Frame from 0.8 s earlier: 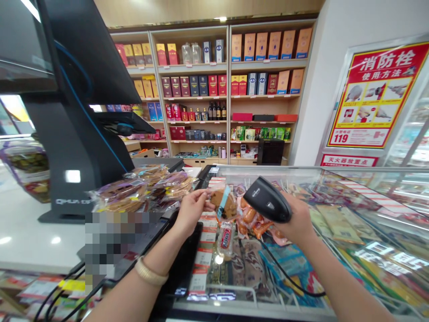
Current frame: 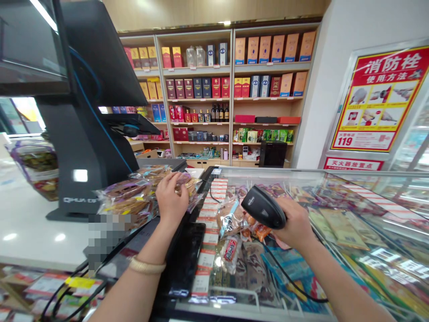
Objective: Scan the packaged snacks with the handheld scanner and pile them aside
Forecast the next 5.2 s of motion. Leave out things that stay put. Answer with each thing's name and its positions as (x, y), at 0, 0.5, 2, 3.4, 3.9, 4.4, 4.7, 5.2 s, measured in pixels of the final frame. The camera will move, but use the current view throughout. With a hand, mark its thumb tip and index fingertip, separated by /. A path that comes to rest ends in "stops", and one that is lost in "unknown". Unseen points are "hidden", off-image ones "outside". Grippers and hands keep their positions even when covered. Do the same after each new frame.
black handheld barcode scanner: (263, 207) (261, 210) (271, 203) (263, 210) (253, 230) (245, 234) (269, 204) (271, 206)
round snack packet with purple stripe: (187, 186) (186, 186) (227, 216) (234, 245) stops
round snack packet with yellow stripe: hidden hidden (183, 188) (186, 184) (189, 202) (199, 207) (222, 202) (266, 269)
left hand: (185, 185)/(185, 174) (179, 180)/(185, 177) (218, 194)/(221, 199) (174, 180)/(180, 175) (191, 188)/(189, 184) (203, 194)/(202, 189) (210, 192)/(214, 196) (222, 204)/(226, 192)
right hand: (267, 215)/(265, 210) (265, 217)/(262, 210) (271, 211)/(275, 212) (265, 216)/(264, 209) (256, 234)/(250, 225) (254, 239)/(248, 234) (269, 213)/(270, 210) (269, 213)/(272, 208)

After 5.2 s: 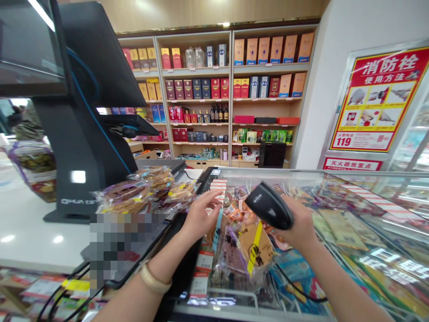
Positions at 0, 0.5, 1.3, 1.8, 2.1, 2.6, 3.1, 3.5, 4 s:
black handheld barcode scanner: (269, 207) (265, 208) (259, 221) (251, 228) (270, 206) (270, 205) (266, 208) (265, 209) (258, 216)
round snack packet with yellow stripe: (181, 192) (187, 191) (181, 201) (204, 216) (222, 204) (233, 210) stops
round snack packet with blue stripe: hidden hidden hidden hidden (182, 195) (182, 195) (187, 193) (189, 192) (202, 185)
left hand: (221, 205)/(225, 193) (191, 196)/(190, 187) (186, 183)/(197, 183) (218, 200)/(221, 205) (219, 200)/(214, 196) (210, 201)/(214, 190) (193, 196)/(184, 187) (193, 197)/(184, 186) (203, 199)/(194, 170)
right hand: (268, 214)/(270, 209) (267, 216)/(267, 211) (261, 226)/(259, 218) (254, 232)/(249, 224) (269, 213)/(271, 210) (270, 213)/(273, 212) (266, 215)/(269, 214) (267, 215)/(266, 211) (264, 220)/(259, 212)

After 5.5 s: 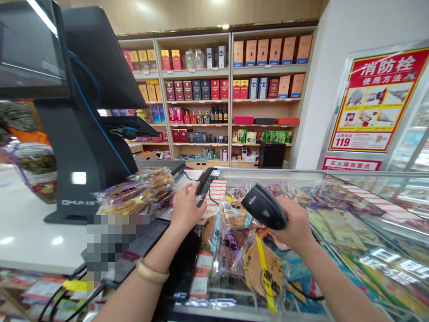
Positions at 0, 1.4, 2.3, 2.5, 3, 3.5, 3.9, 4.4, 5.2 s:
round snack packet with purple stripe: hidden (226, 192) (233, 207) stops
round snack packet with blue stripe: hidden (186, 202) (186, 202) (187, 202) (190, 200) (192, 200) (193, 198) (194, 201) (200, 206)
left hand: (203, 201)/(199, 184) (225, 215)/(239, 210) (229, 213)/(230, 191) (195, 196)/(188, 187) (194, 203)/(185, 192) (195, 200)/(186, 196) (196, 205)/(186, 190) (197, 204)/(193, 195) (199, 205)/(196, 192)

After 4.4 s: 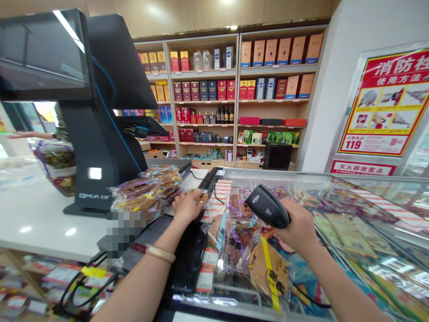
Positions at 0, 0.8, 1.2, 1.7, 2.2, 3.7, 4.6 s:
black handheld barcode scanner: (267, 207) (266, 209) (265, 211) (266, 209) (272, 206) (264, 215) (258, 218)
round snack packet with blue stripe: (200, 199) (206, 204) (212, 186) (220, 190) (237, 200) stops
round snack packet with purple stripe: hidden hidden hidden hidden (195, 202) (197, 190) (207, 199)
left hand: (203, 202)/(199, 193) (205, 203)/(202, 190) (212, 193)/(207, 188) (217, 196)/(215, 191) (233, 211)/(240, 192) (193, 187)/(191, 187) (200, 192)/(199, 192)
right hand: (270, 215)/(269, 210) (274, 217)/(268, 209) (269, 219)/(266, 211) (271, 217)/(267, 211) (274, 215)/(275, 213) (268, 224)/(265, 215) (268, 225)/(259, 214)

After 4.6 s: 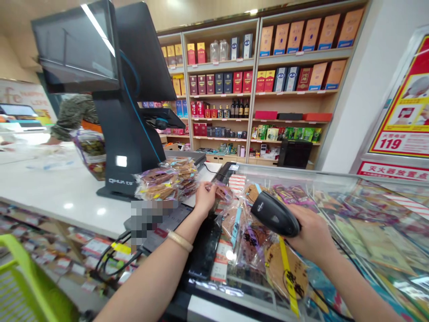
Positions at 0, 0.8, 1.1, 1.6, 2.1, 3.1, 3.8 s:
round snack packet with purple stripe: (221, 191) (223, 202) (223, 202) (223, 202) (223, 202) hidden hidden
round snack packet with purple stripe: (154, 178) (154, 178) (152, 180) (157, 172) (218, 172) (226, 197) (224, 202)
left hand: (215, 185)/(213, 184) (183, 171)/(179, 158) (162, 176)/(139, 169) (162, 180)/(145, 161) (217, 178)/(208, 154) (223, 198)/(221, 186) unknown

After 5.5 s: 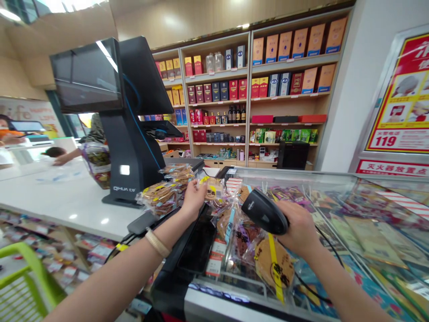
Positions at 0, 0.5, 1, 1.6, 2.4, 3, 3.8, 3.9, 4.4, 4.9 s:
black handheld barcode scanner: (265, 212) (265, 214) (264, 214) (261, 220) (261, 217) (262, 217) (261, 217) (260, 216) (253, 223) (255, 220)
round snack packet with yellow stripe: (211, 189) (220, 196) (219, 197) (219, 197) (219, 197) hidden hidden hidden hidden hidden
round snack packet with yellow stripe: (156, 193) (156, 193) (158, 191) (177, 187) (206, 186) (219, 195) (223, 196) stops
round snack packet with blue stripe: hidden hidden hidden hidden (158, 198) (158, 198) (162, 194) (163, 190) (203, 195) (204, 194)
left hand: (206, 184)/(202, 181) (216, 197)/(214, 187) (163, 194)/(147, 182) (173, 199)/(175, 172) (205, 196)/(201, 170) (217, 198)/(213, 180) (165, 199)/(154, 181) (166, 198)/(155, 174) (194, 206)/(205, 178) (198, 206)/(202, 175)
right hand: (273, 219)/(267, 211) (273, 220)/(267, 211) (272, 219)/(267, 211) (265, 225)/(261, 215) (267, 222)/(263, 214) (269, 222)/(264, 213) (269, 223)/(263, 213) (269, 223)/(263, 214) (264, 227)/(256, 217) (264, 225)/(258, 216)

